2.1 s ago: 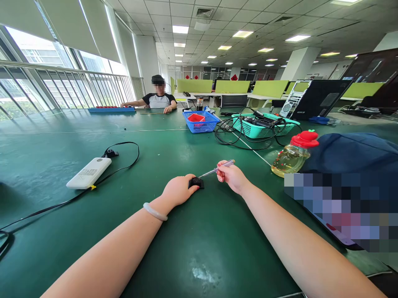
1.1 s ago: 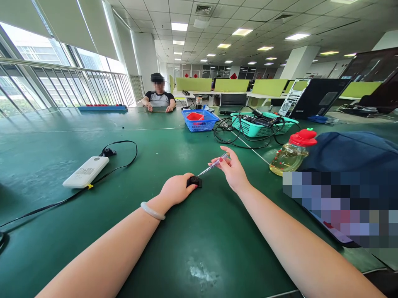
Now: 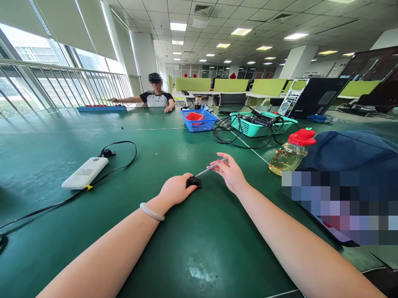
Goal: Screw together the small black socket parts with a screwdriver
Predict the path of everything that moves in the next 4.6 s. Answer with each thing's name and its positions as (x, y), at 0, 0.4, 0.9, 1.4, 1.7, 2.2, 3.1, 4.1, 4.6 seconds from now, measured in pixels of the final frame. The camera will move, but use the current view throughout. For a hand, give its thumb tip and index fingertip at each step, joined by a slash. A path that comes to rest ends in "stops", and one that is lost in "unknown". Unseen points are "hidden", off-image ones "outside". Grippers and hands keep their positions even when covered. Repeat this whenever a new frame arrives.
clear-handled screwdriver: (211, 167) (215, 169) (205, 173) (211, 168) (204, 176) (205, 173) (228, 166) (236, 170) (233, 170)
black square socket faceplate: (195, 185) (194, 184) (195, 183) (196, 183) (196, 183) (196, 184) (186, 175) (186, 188) (184, 195)
black socket body: (193, 181) (193, 180) (193, 180) (194, 180) (193, 180) (193, 181) (68, 214) stops
small black socket terminal cap: hidden (220, 197) (220, 197) (220, 197) (220, 197) (220, 197) (220, 197) (220, 197) (218, 205)
left hand: (195, 186)/(193, 181) (194, 186)/(193, 180) (194, 186)/(191, 181) (195, 187)/(191, 180) (195, 187)/(192, 180) (196, 188)/(192, 181) (184, 178)/(183, 171) (226, 210)/(225, 184) (219, 212)/(222, 202)
right hand: (215, 159)/(217, 155) (220, 155)/(222, 154) (203, 172)/(200, 164) (213, 163)/(211, 156) (207, 174)/(200, 166) (208, 171)/(201, 163) (234, 156)/(234, 149) (243, 155)/(244, 152) (242, 154)/(241, 152)

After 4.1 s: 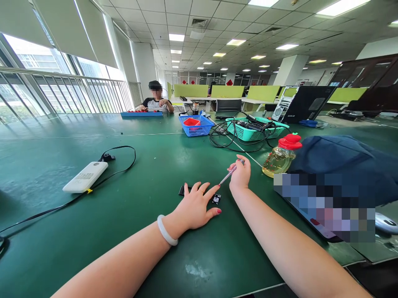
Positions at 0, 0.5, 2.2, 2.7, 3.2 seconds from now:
black square socket faceplate: (183, 190) (181, 197) (53, 199) hidden hidden
left hand: (221, 210)/(220, 186) (215, 213)/(217, 203) (55, 201)/(60, 193) unknown
right hand: (237, 158)/(237, 156) (235, 158)/(235, 156) (231, 160)/(231, 157) stops

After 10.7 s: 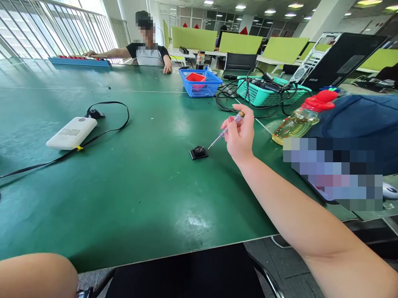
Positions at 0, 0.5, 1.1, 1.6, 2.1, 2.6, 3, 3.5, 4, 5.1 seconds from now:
clear-handled screwdriver: (225, 131) (217, 133) (216, 131) (215, 129) (215, 130) stops
right hand: (229, 119)/(229, 108) (220, 123)/(220, 113) (218, 122)/(217, 108) (217, 123)/(219, 107) (212, 125)/(217, 109) (215, 123)/(223, 108) (216, 123)/(225, 111) (215, 124)/(224, 116) (219, 122)/(223, 111) (222, 119)/(227, 101)

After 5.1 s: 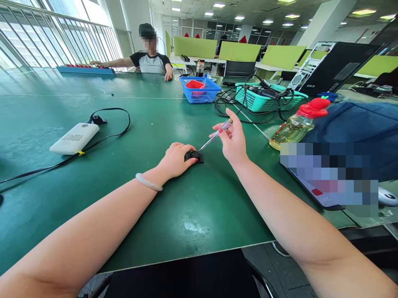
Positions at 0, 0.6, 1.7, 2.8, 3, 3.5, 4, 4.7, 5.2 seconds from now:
right hand: (218, 125)/(223, 108) (217, 124)/(220, 108) (216, 125)/(221, 116) (218, 127)/(220, 115) (215, 127)/(218, 113) (218, 126)/(222, 118) (216, 132)/(219, 127) (209, 131)/(214, 119) (210, 134)/(209, 123)

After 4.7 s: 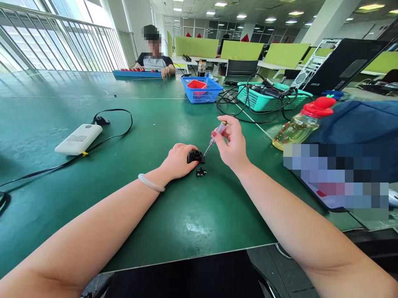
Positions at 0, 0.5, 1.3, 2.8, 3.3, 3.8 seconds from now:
clear-handled screwdriver: (215, 139) (213, 140) (200, 150) (210, 140) (220, 134) (221, 135)
black square socket faceplate: (197, 158) (198, 158) (196, 158) (198, 158) (197, 147) (182, 152)
left hand: (197, 162)/(198, 152) (197, 162)/(198, 152) (197, 163)/(195, 156) (198, 163)/(198, 152) (196, 151)/(200, 138) (181, 153)/(183, 151)
right hand: (212, 132)/(216, 120) (213, 134)/(212, 123) (202, 151)/(190, 143) (211, 138)/(207, 123) (226, 131)/(228, 113) (228, 128)/(230, 116)

